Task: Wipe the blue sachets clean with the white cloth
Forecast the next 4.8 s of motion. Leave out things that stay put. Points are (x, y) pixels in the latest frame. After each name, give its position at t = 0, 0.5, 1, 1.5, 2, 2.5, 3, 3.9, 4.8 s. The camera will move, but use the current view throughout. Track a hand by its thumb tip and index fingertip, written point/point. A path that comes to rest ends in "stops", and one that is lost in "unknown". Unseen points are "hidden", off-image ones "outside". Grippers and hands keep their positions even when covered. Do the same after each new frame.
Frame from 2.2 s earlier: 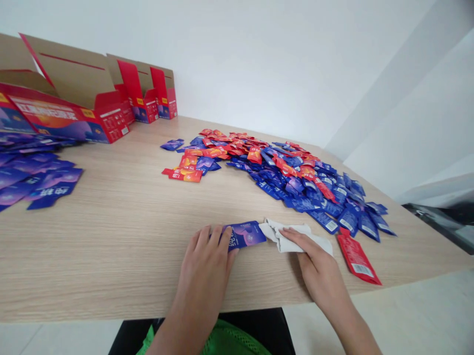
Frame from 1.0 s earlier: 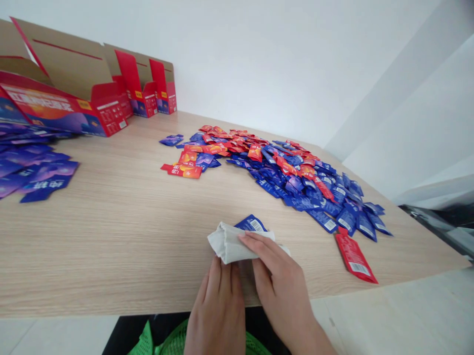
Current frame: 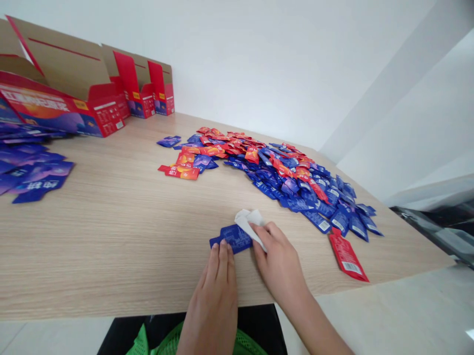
white cloth: (251, 225) (216, 242) (248, 225) (264, 222) (248, 222) (218, 235) (256, 221) (272, 220) (220, 241)
blue sachet: (236, 238) (241, 233) (236, 237) (239, 234) (236, 237) (244, 229) (236, 235) (238, 234) (243, 230)
right hand: (257, 238)/(247, 225) (232, 252)/(218, 237) (253, 238)/(241, 222) (271, 230)/(262, 218) (259, 238)/(246, 221) (230, 252)/(216, 237) (266, 235)/(253, 215) (275, 216)/(264, 207) (235, 257)/(217, 241)

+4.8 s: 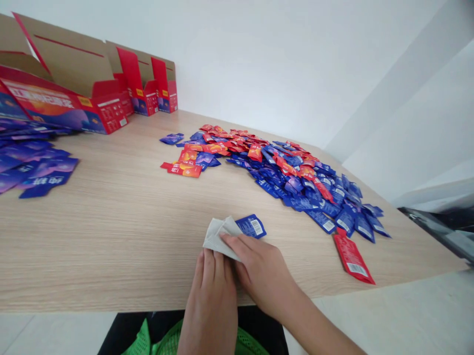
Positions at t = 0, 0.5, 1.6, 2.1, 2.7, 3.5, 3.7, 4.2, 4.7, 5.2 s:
white cloth: (222, 239) (239, 233) (266, 227) (276, 228) (269, 224) (237, 232) (270, 222) (258, 220) (236, 230) (290, 231)
left hand: (222, 278)/(226, 248) (224, 276)/(224, 248) (224, 279)/(225, 248) (225, 280)/(225, 249) (226, 276)/(225, 247) (226, 276)/(225, 248) (227, 275)/(224, 247) (228, 275)/(226, 246) (225, 277)/(224, 248) (228, 258)/(228, 230)
right hand: (237, 256)/(219, 239) (254, 247)/(238, 229) (271, 236)/(257, 219) (279, 229)/(268, 216) (274, 231)/(262, 216) (251, 248)/(232, 234) (279, 231)/(267, 221) (269, 233)/(255, 221) (250, 245)/(232, 231) (294, 230)/(285, 220)

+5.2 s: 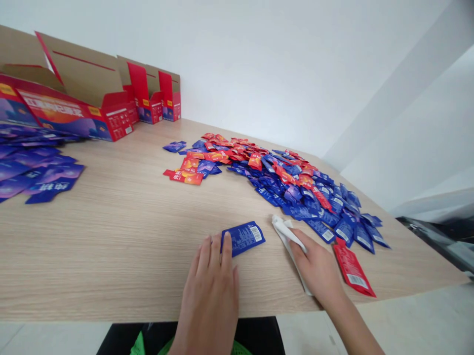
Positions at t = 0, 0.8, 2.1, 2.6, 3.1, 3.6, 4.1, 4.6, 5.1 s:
white cloth: (289, 240) (289, 241) (289, 244) (282, 239) (251, 243) stops
blue sachet: (241, 239) (191, 219) (52, 184) (35, 188) stops
blue sachet: (206, 167) (206, 167) (206, 167) (206, 167) (206, 167) (203, 168) (202, 178) (196, 210) (199, 229)
left hand: (228, 268)/(228, 239) (175, 214)/(175, 226) (78, 198)/(81, 191) (100, 209)/(100, 199) (161, 224)/(163, 211) (161, 228)/(169, 216) (162, 228)/(170, 219) (169, 231)/(179, 217) (195, 253)/(201, 230)
right hand: (293, 239)/(284, 228) (292, 239)/(282, 230) (291, 241)/(282, 230) (280, 234)/(274, 223) (223, 198)/(216, 192) (199, 182)/(199, 172) (208, 191)/(200, 183) (209, 223)/(198, 215) (225, 247)/(214, 229)

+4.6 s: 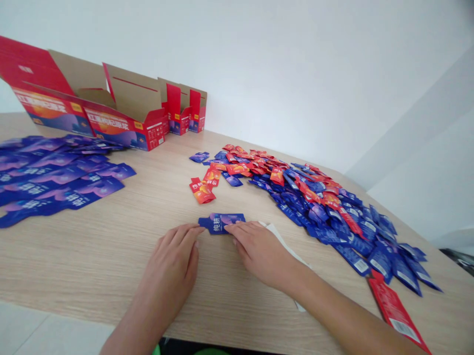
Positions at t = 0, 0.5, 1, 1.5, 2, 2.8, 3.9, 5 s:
white cloth: (284, 248) (284, 248) (308, 245) (246, 253) (303, 247) (302, 248) (281, 252) (248, 261)
blue sachet: (223, 223) (227, 243) (249, 255) (266, 253) (264, 262) (264, 259) (257, 261) (264, 247)
left hand: (199, 242)/(207, 228) (221, 268)/(227, 244) (240, 282)/(246, 257) (233, 304)/(244, 275) (242, 300)/(252, 269) (242, 304)/(249, 269) (249, 302)/(243, 270) (241, 294)/(239, 276)
right hand: (235, 238)/(224, 227) (251, 265)/(240, 244) (316, 256)/(306, 237) (260, 282)/(240, 253) (314, 271)/(301, 242) (318, 283)/(303, 249) (292, 276)/(271, 245) (263, 288)/(237, 260)

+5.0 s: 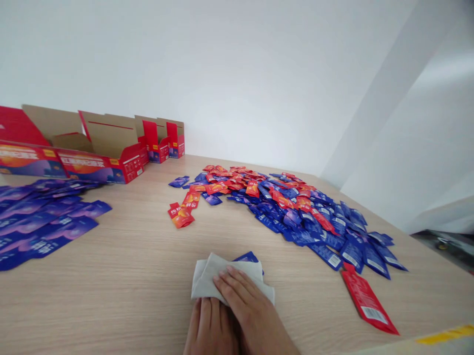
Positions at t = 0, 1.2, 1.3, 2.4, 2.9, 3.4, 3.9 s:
white cloth: (226, 279) (261, 261) (233, 278) (275, 258) (266, 256) (236, 270) (229, 276)
blue sachet: (245, 261) (237, 275) (245, 259) (237, 271) (236, 272) (240, 259) (244, 256)
left hand: (225, 318)/(223, 299) (228, 318)/(224, 290) (225, 319)/(224, 296) (229, 315)/(221, 289) (229, 320)/(222, 290) (225, 323)/(220, 293) (223, 328)/(221, 297)
right hand: (244, 305)/(215, 280) (279, 285)/(259, 257) (253, 304)/(224, 277) (287, 279)/(265, 253) (277, 283)/(253, 255) (253, 294)/(227, 270) (253, 296)/(228, 271)

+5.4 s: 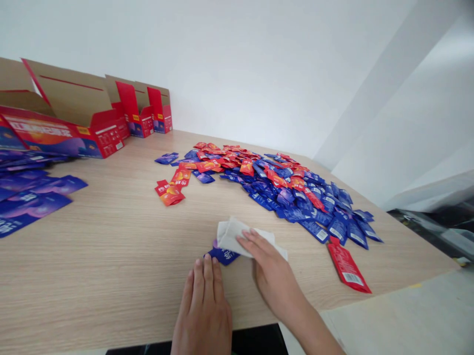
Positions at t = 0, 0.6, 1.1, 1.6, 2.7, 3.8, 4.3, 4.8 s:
white cloth: (244, 239) (230, 245) (220, 249) (256, 228) (258, 230) (274, 234) (289, 237) (216, 264)
blue sachet: (225, 253) (237, 231) (237, 232) (231, 245) (230, 245) (234, 241) (233, 244) (243, 246)
left hand: (221, 298)/(217, 265) (219, 297)/(217, 266) (220, 296)/(217, 267) (223, 296)/(217, 263) (220, 296)/(216, 263) (223, 257)/(219, 240) (217, 247)/(220, 254) (234, 306)/(230, 278)
right hand: (261, 262)/(237, 239) (248, 264)/(222, 244) (248, 265)/(223, 244) (276, 251)/(257, 229) (272, 250)/(252, 230) (286, 249)/(271, 232) (297, 242)/(291, 228) (239, 278)/(215, 259)

